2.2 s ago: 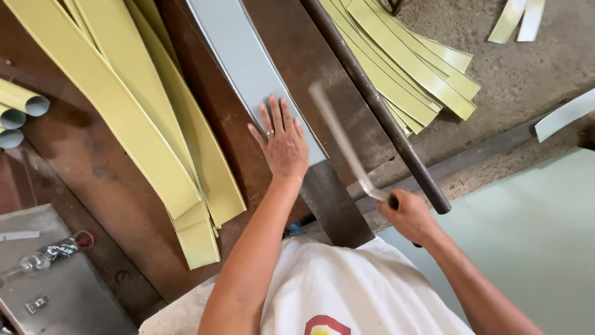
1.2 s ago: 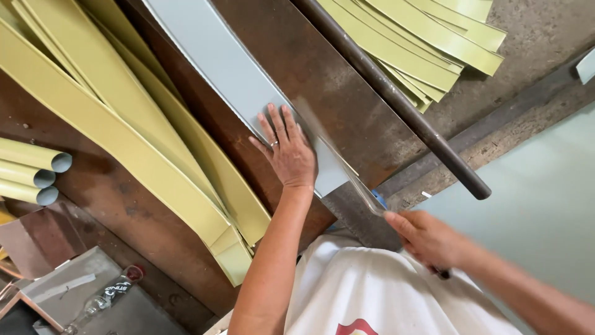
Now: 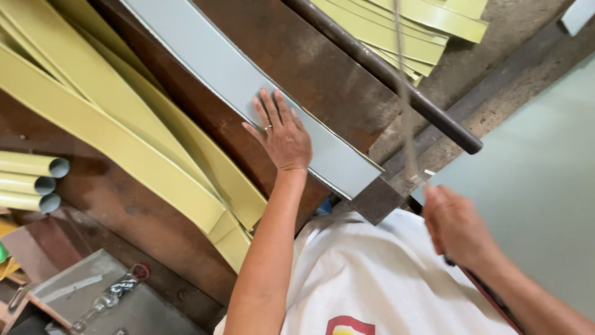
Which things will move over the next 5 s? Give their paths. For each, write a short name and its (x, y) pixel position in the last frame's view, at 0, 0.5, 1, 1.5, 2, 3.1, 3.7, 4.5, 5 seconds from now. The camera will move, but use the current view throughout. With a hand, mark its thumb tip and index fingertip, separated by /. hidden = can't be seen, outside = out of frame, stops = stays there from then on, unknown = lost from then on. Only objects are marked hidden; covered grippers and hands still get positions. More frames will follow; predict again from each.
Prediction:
long curved gray metal strip: (240, 82) (236, 82) (250, 93) (254, 101) (261, 99) (292, 137) (275, 126) (286, 132) (287, 133)
flat metal beater with black handle: (410, 149) (349, 167) (381, 88) (371, 94) (365, 105) (395, 135) (382, 152) (391, 109) (396, 97)
left hand: (294, 116)/(277, 94) (291, 117)/(275, 96) (295, 117)/(277, 95) (261, 89)/(243, 68) (269, 94)/(252, 76) (302, 125)/(283, 108) (292, 117)/(272, 98) (294, 119)/(274, 99) (261, 96)/(242, 76)
right hand: (423, 193)/(428, 223) (384, 181)/(402, 209) (392, 145)/(398, 182) (400, 123)/(410, 159) (390, 125)/(400, 160) (400, 184)/(426, 184) (410, 183)/(430, 213) (411, 147)/(416, 180) (424, 136)/(430, 169)

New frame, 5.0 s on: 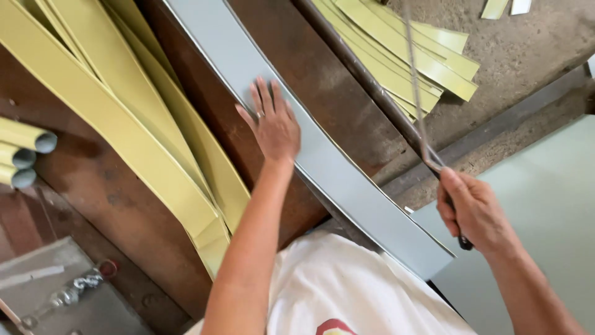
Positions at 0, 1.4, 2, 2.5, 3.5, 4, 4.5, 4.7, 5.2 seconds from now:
long curved gray metal strip: (305, 144) (320, 159) (336, 176) (333, 175) (340, 185) (336, 177) (344, 187) (335, 183) (335, 176)
flat metal beater with black handle: (422, 130) (425, 167) (443, 171) (383, 211) (435, 140) (399, 146) (393, 115) (332, 151) (346, 113)
left hand: (287, 105)/(273, 83) (318, 137)/(302, 116) (308, 122)/(295, 98) (309, 123)/(296, 99) (285, 100)/(271, 77) (286, 101)/(275, 78) (262, 74)/(249, 54) stops
right hand: (443, 171)/(444, 203) (412, 216)/(434, 229) (460, 215)/(455, 242) (423, 230)/(424, 248) (448, 177)/(440, 211) (402, 169)/(398, 193) (413, 152)/(406, 172) (360, 178)/(360, 197) (372, 133)/(377, 167)

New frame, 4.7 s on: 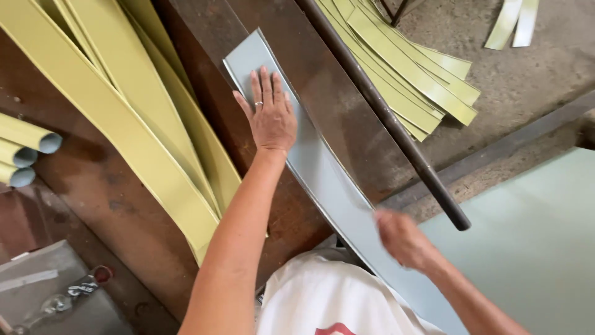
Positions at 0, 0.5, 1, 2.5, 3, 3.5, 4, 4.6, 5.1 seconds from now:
long curved gray metal strip: (351, 212) (352, 206) (353, 214) (353, 203) (356, 210) (356, 207) (367, 217) (275, 130) (268, 136)
flat metal beater with black handle: (351, 181) (370, 145) (371, 127) (330, 109) (310, 117) (351, 106) (421, 183) (360, 117) (362, 215)
left hand: (287, 97)/(275, 74) (284, 96)/(274, 73) (275, 86)/(264, 64) (271, 80)/(258, 58) (270, 79)/(257, 57) (270, 78)/(258, 56) (268, 69)/(251, 46) (306, 180)/(304, 173) (326, 209)/(269, 179)
right hand: (379, 212)/(378, 232) (397, 169)/(398, 203) (396, 164)/(394, 191) (361, 142)/(361, 169) (340, 145)/(350, 168) (372, 147)/(367, 172) (411, 243)/(432, 248) (374, 199)/(387, 200) (393, 266)/(412, 269)

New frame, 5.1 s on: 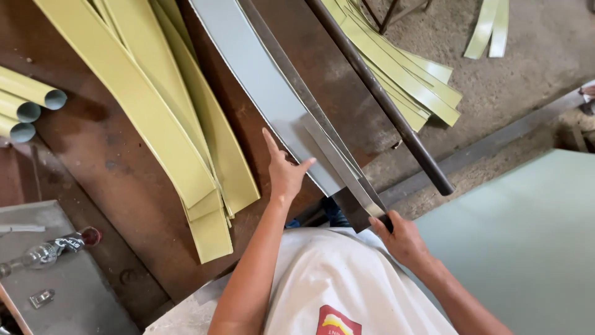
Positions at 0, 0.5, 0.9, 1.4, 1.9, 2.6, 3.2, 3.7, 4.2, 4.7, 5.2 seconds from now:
long curved gray metal strip: (265, 84) (267, 81) (269, 79) (273, 81) (273, 83) (275, 79) (273, 88) (278, 88) (275, 86) (274, 81) (275, 88)
flat metal beater with black handle: (346, 175) (355, 174) (362, 170) (371, 162) (373, 163) (370, 154) (346, 160) (368, 141) (351, 147) (334, 106) (335, 131)
left hand: (313, 160)/(263, 128) (318, 153)/(277, 107) (320, 152)/(280, 104) (321, 150)/(281, 102) (319, 150)/(281, 103) (322, 150)/(283, 102) (335, 179)/(298, 132) (338, 172)/(299, 126) (306, 120)/(260, 75) (308, 127)/(267, 78) (310, 127)/(270, 77)
right hand: (373, 221)/(391, 226) (379, 219)/(400, 229) (386, 222)/(405, 233) (394, 218)/(407, 227) (397, 223)/(414, 233) (383, 213)/(399, 220) (371, 201)/(388, 207) (379, 203)/(394, 209) (376, 205)/(390, 216) (355, 165)/(374, 177) (367, 177)/(383, 185)

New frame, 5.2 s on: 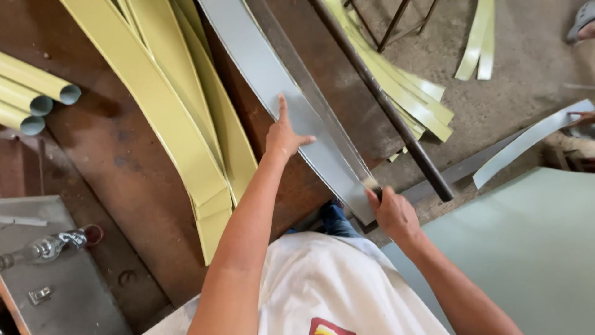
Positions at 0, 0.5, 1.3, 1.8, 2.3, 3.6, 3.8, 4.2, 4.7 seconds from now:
long curved gray metal strip: (284, 102) (320, 155) (323, 155) (324, 157) (324, 159) (320, 150) (321, 148) (323, 151) (325, 159)
flat metal beater with black handle: (342, 144) (378, 111) (366, 132) (360, 119) (366, 116) (322, 80) (317, 112) (323, 109) (322, 78)
left hand: (317, 140)/(279, 92) (318, 141)/(274, 94) (318, 147)/(280, 97) (313, 135)/(276, 84) (311, 143)/(278, 88) (293, 112)/(258, 48) (294, 112)/(258, 46) (295, 112)/(259, 48) (293, 112)/(260, 51)
right hand: (374, 188)/(389, 197) (388, 190)/(397, 203) (380, 201)/(394, 210) (380, 192)/(392, 209) (373, 188)/(385, 200) (343, 143)/(360, 157) (341, 150)/(357, 161) (344, 156)/(361, 168) (342, 136)/(356, 159)

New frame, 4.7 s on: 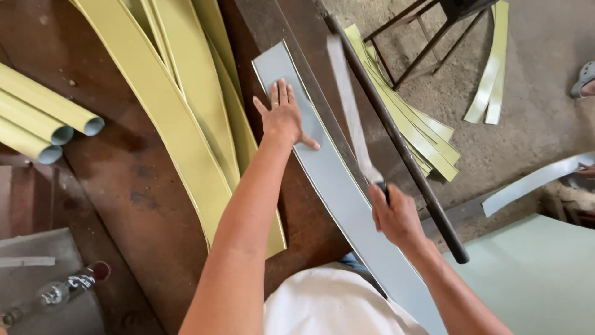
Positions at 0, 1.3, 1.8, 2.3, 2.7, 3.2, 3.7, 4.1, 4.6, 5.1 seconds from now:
long curved gray metal strip: (346, 205) (348, 195) (348, 205) (351, 238) (320, 257) (260, 102) (293, 110) (289, 107) (304, 110) (301, 104)
flat metal beater with black handle: (353, 126) (313, 82) (403, 207) (413, 198) (405, 173) (358, 197) (370, 204) (368, 211) (374, 210) (377, 270)
left hand: (316, 153)/(287, 85) (316, 153)/(285, 82) (323, 155)/(307, 90) (323, 203)/(316, 171) (268, 251)/(251, 261) (267, 121)/(249, 127) (318, 135)/(289, 117) (339, 142)/(320, 123) (352, 164)/(333, 144) (349, 185)/(340, 162)
right hand: (370, 189)/(381, 213) (335, 130)/(350, 142) (398, 259)/(415, 271) (416, 253)/(433, 254) (439, 220)/(461, 215) (372, 240)/(378, 250) (383, 255)/(391, 249) (385, 256)/(392, 254) (392, 256)/(398, 255) (402, 317)/(405, 332)

